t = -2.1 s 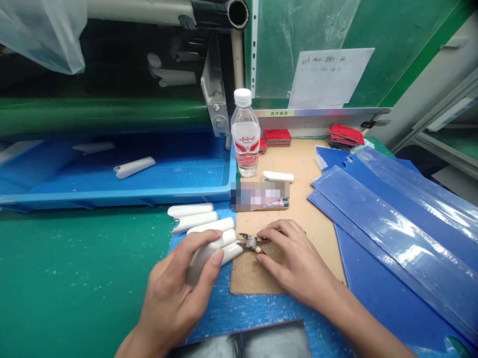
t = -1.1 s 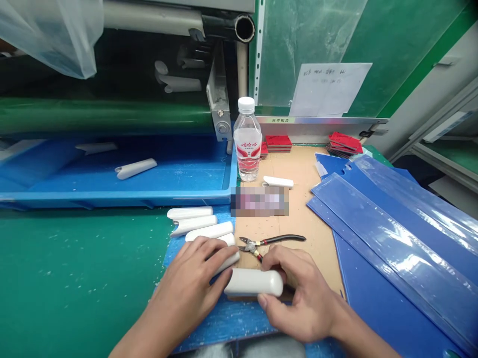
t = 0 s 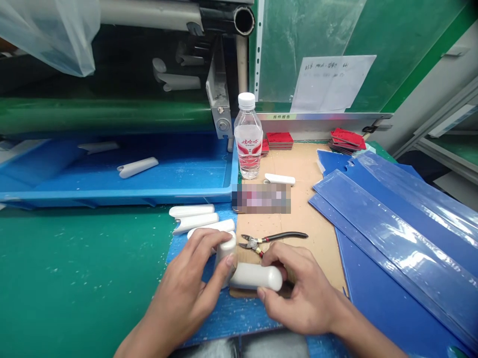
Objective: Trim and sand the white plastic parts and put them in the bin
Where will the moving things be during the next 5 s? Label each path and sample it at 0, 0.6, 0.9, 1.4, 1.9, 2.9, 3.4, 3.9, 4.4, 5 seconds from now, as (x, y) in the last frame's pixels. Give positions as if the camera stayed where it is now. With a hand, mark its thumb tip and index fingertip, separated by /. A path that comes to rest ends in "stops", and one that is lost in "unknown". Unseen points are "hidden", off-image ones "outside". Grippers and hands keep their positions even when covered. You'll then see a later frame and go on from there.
white plastic tube part: (255, 277) (255, 279) (255, 279) (255, 279) (255, 279) (261, 245) (266, 252) (260, 261) (264, 264) (264, 271)
white plastic tube part: (226, 259) (226, 257) (226, 261) (227, 263) (227, 263) (211, 242) (223, 271) (227, 282) (226, 283) (228, 286)
left hand: (227, 258)/(233, 241) (228, 262)/(235, 249) (231, 263)/(238, 249) (234, 263)/(242, 251) (234, 266)/(240, 252) (195, 231)/(194, 226) (240, 273)/(240, 258) (245, 286)/(254, 252) (247, 289)/(255, 255) (252, 295)/(259, 266)
right hand: (268, 295)/(271, 282) (268, 296)/(269, 283) (269, 295)/(270, 284) (268, 292)/(270, 283) (268, 293)/(270, 284) (279, 235)/(273, 239) (281, 230)/(273, 240) (270, 247)/(265, 253) (266, 258)/(268, 259) (256, 288)/(266, 269)

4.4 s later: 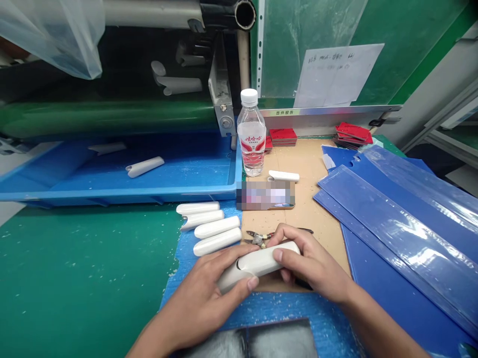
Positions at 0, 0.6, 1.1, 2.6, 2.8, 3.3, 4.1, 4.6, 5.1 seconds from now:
white plastic tube part: (233, 276) (234, 280) (233, 279) (224, 259) (224, 261) stops
left hand: (253, 282)/(260, 250) (258, 288)/(264, 261) (257, 286)/(264, 259) (246, 254)/(245, 247) (247, 256)/(247, 247) (249, 255)/(249, 249) (248, 259)/(251, 245) (250, 260)/(252, 249) (250, 259)/(252, 251)
right hand: (271, 252)/(273, 254) (262, 282)/(272, 263) (261, 278)/(270, 264) (269, 251)/(267, 252) stops

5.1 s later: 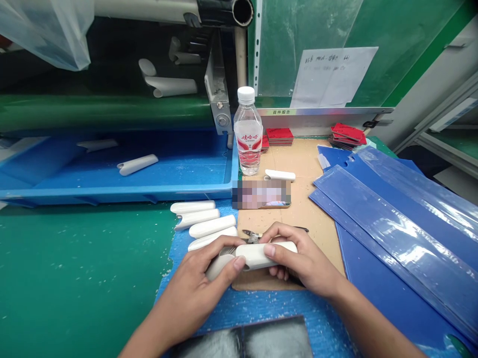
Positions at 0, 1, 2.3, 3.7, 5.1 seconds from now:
white plastic tube part: (220, 264) (217, 263) (221, 277) (221, 276) (217, 270)
left hand: (246, 258)/(247, 250) (240, 256)/(248, 250) (250, 278)/(248, 269) (247, 277)/(247, 270) (246, 266)/(246, 256)
right hand: (262, 247)/(262, 249) (273, 231)/(269, 241) (267, 241)/(264, 250) (267, 240)/(263, 250) (260, 254)/(256, 268)

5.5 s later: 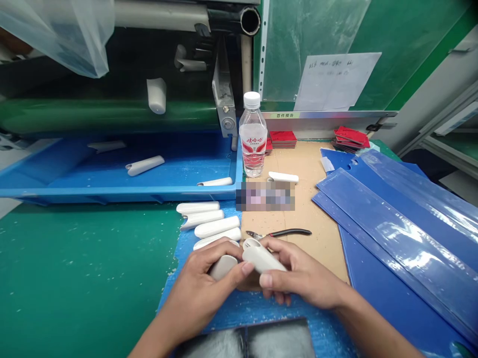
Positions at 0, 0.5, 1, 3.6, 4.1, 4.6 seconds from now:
white plastic tube part: (264, 261) (278, 256) (280, 253) outside outside (294, 321)
white plastic tube part: (223, 267) (217, 271) (222, 273) hidden hidden (204, 333)
left hand: (251, 264)/(248, 271) (228, 238)/(238, 230) (241, 241)/(239, 239) unknown
right hand: (259, 271)/(255, 268) (273, 236)/(251, 251) (275, 234)/(267, 250) outside outside (285, 332)/(274, 310)

